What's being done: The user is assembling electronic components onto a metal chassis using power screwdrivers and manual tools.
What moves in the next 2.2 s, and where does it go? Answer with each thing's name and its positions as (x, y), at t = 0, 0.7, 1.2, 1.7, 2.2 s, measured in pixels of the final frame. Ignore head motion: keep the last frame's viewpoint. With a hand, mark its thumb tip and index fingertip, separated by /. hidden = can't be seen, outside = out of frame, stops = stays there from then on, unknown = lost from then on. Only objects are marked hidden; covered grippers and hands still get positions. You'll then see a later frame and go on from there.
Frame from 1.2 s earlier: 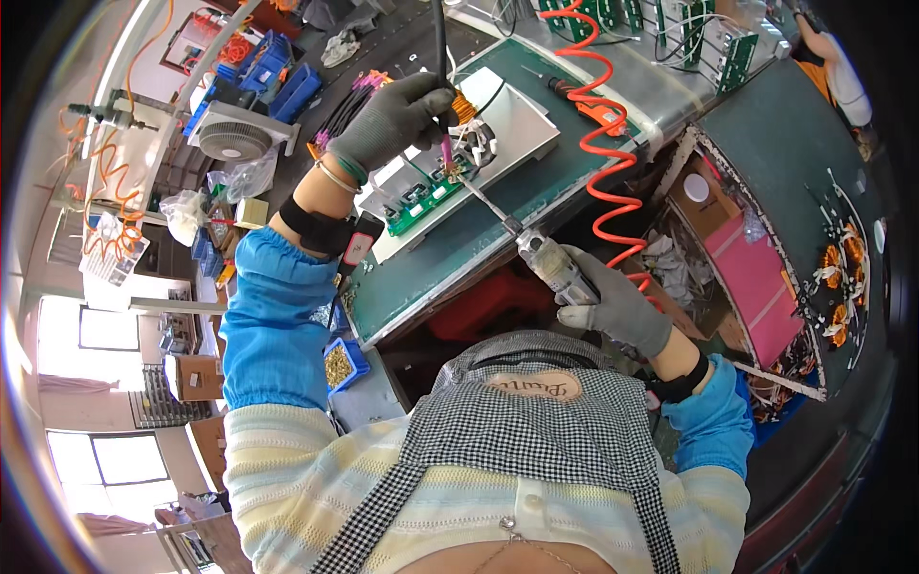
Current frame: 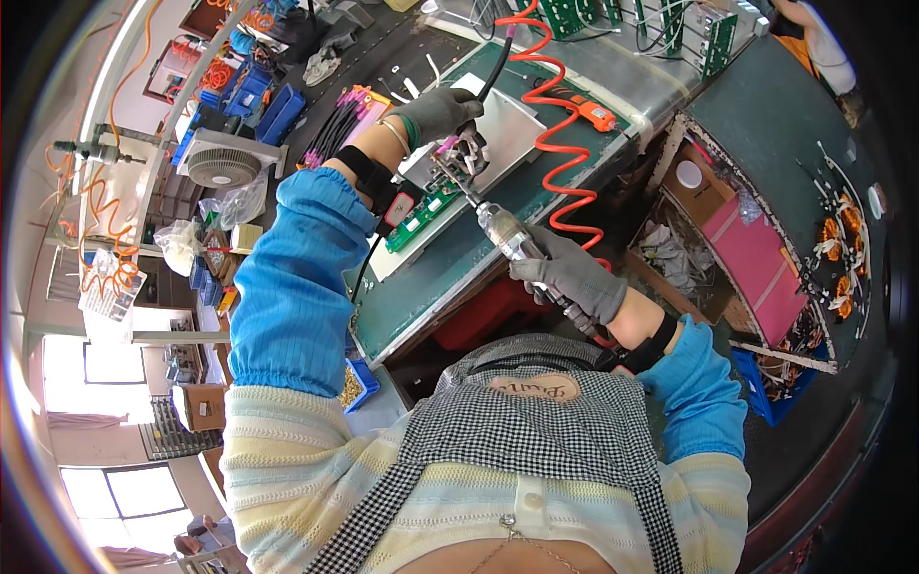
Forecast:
silver pneumatic screwdriver with orange coiled hose: (523, 251) (516, 247) (515, 243) (625, 216) (626, 87)
black cable with pink ends: (487, 88) (487, 88) (487, 86) (477, 127) (477, 127)
left hand: (480, 107)/(473, 116) (483, 106)/(476, 115) (484, 103)/(476, 114) (368, 150)/(382, 137) (345, 264)/(348, 256)
right hand: (517, 268)/(508, 238) (508, 238)/(501, 241) (508, 240)/(502, 241) (613, 261)/(621, 207) (630, 109)/(633, 81)

